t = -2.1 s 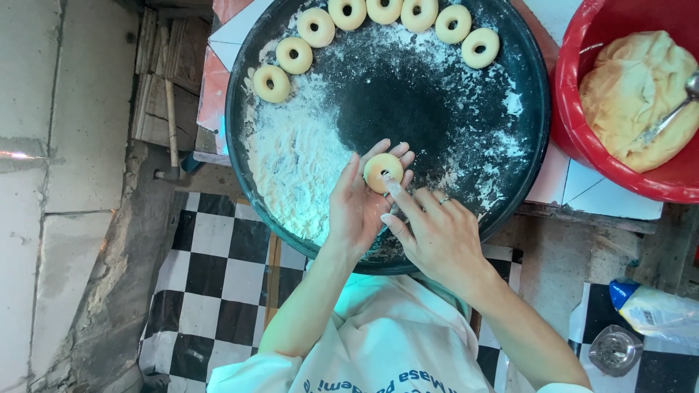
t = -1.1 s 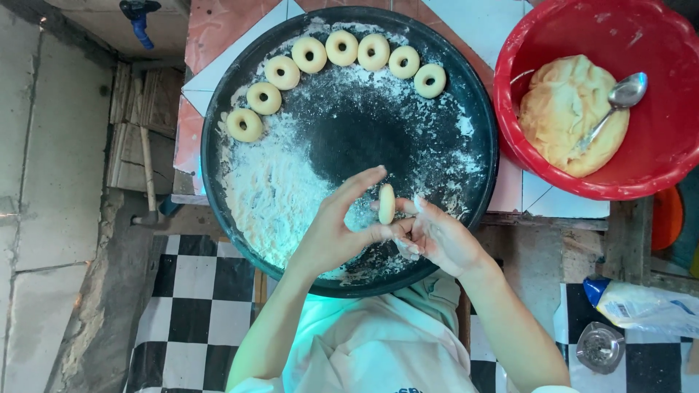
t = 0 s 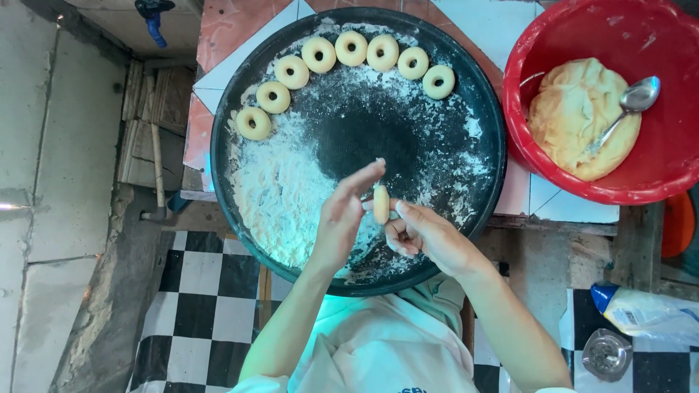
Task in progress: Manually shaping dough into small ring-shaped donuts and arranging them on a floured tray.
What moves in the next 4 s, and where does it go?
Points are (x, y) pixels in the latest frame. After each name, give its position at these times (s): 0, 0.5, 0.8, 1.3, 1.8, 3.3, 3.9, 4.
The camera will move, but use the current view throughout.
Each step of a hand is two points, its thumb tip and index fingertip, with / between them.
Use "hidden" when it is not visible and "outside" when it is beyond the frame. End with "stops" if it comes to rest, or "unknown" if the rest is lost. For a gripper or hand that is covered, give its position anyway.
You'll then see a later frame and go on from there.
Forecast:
small dough ring: (381, 204) (379, 199) (362, 197) (359, 201) (349, 222) (363, 204) stops
left hand: (359, 199)/(379, 169) (386, 207)/(385, 174) (344, 181)/(366, 170) (334, 180)/(361, 173) (318, 181)/(376, 173) (348, 190)/(373, 180) (353, 199)/(373, 180) (363, 204)/(380, 180)
right hand: (399, 202)/(369, 204) (397, 203)/(378, 230) (399, 216)/(393, 195) (378, 226)/(377, 205) (363, 247)/(359, 233) (385, 232)/(387, 214) (378, 233)/(363, 210) (388, 220)/(366, 206)

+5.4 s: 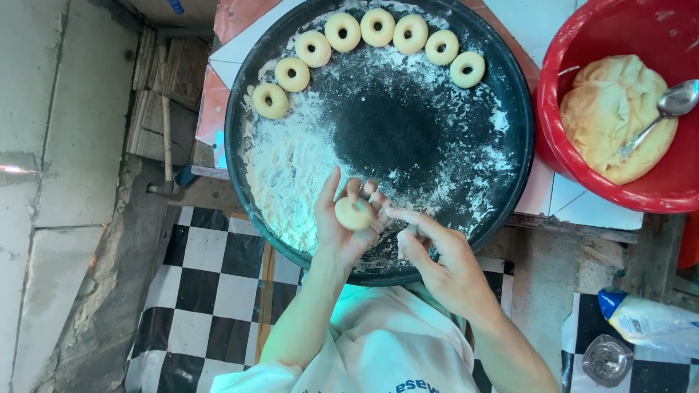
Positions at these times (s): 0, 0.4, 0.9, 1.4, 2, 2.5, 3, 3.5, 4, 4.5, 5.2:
small dough ring: (354, 213) (365, 220) (387, 204) (397, 208) (381, 202) (380, 199) (397, 212) (401, 217) (375, 206) (375, 202) (397, 204)
left hand: (336, 170)/(356, 197) (350, 176)/(398, 170) (404, 216)/(407, 184) (398, 203)/(402, 178) (360, 179)/(390, 174) (358, 180)/(392, 168) (399, 213)/(408, 187) (418, 244)/(420, 187) (385, 198)/(390, 174) (364, 185)/(387, 172) (399, 214)/(406, 185)
right hand: (404, 238)/(386, 214) (375, 247)/(369, 225) (419, 217)/(383, 220) (430, 204)/(389, 209) (390, 241)/(392, 197) (394, 237)/(394, 213) (434, 213)/(392, 218) (437, 211)/(387, 219) (415, 230)/(408, 211) (408, 234)/(399, 213) (423, 221)/(390, 210)

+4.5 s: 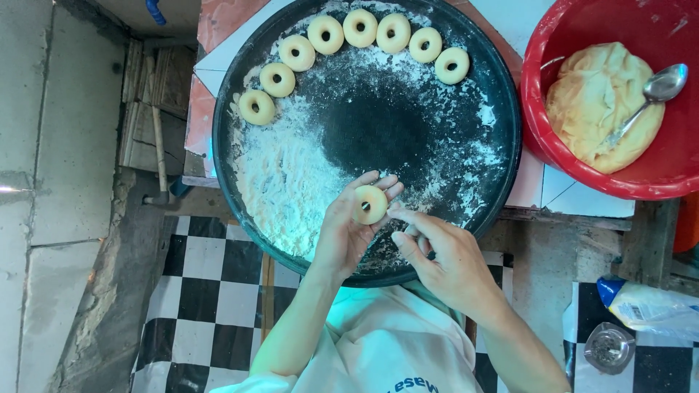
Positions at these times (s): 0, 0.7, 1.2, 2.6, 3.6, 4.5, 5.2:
small dough ring: (368, 204) (389, 205) (397, 214) (467, 95) stops
large lump of yellow dough: (603, 107) (603, 107) (603, 107) (603, 107) (603, 107) (615, 115) (593, 115)
left hand: (353, 188)/(376, 175) (388, 216)/(395, 186) (397, 228)/(398, 187) (373, 222)/(382, 203) (401, 210)/(407, 197) (603, 140)/(601, 49) (573, 125)/(582, 64)
right hand: (398, 236)/(389, 215) (414, 222)/(381, 212) (416, 219)/(380, 217) (445, 133)/(455, 116) (401, 233)/(403, 245) (628, 83)/(619, 62) (621, 60)/(629, 42)

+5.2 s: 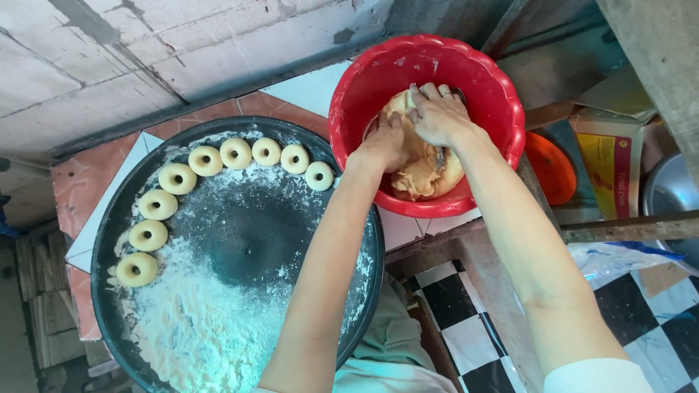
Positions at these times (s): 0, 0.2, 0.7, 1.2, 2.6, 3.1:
left hand: (412, 162)/(394, 115) (405, 159)/(390, 112) (406, 163)/(404, 123) (418, 131)/(384, 94) (418, 123)/(417, 102) (410, 134)/(423, 114)
right hand: (408, 111)/(411, 93) (409, 113)/(411, 103) (412, 153)/(411, 99) (432, 120)/(415, 97) (444, 105)/(427, 86) (443, 105)/(428, 85)

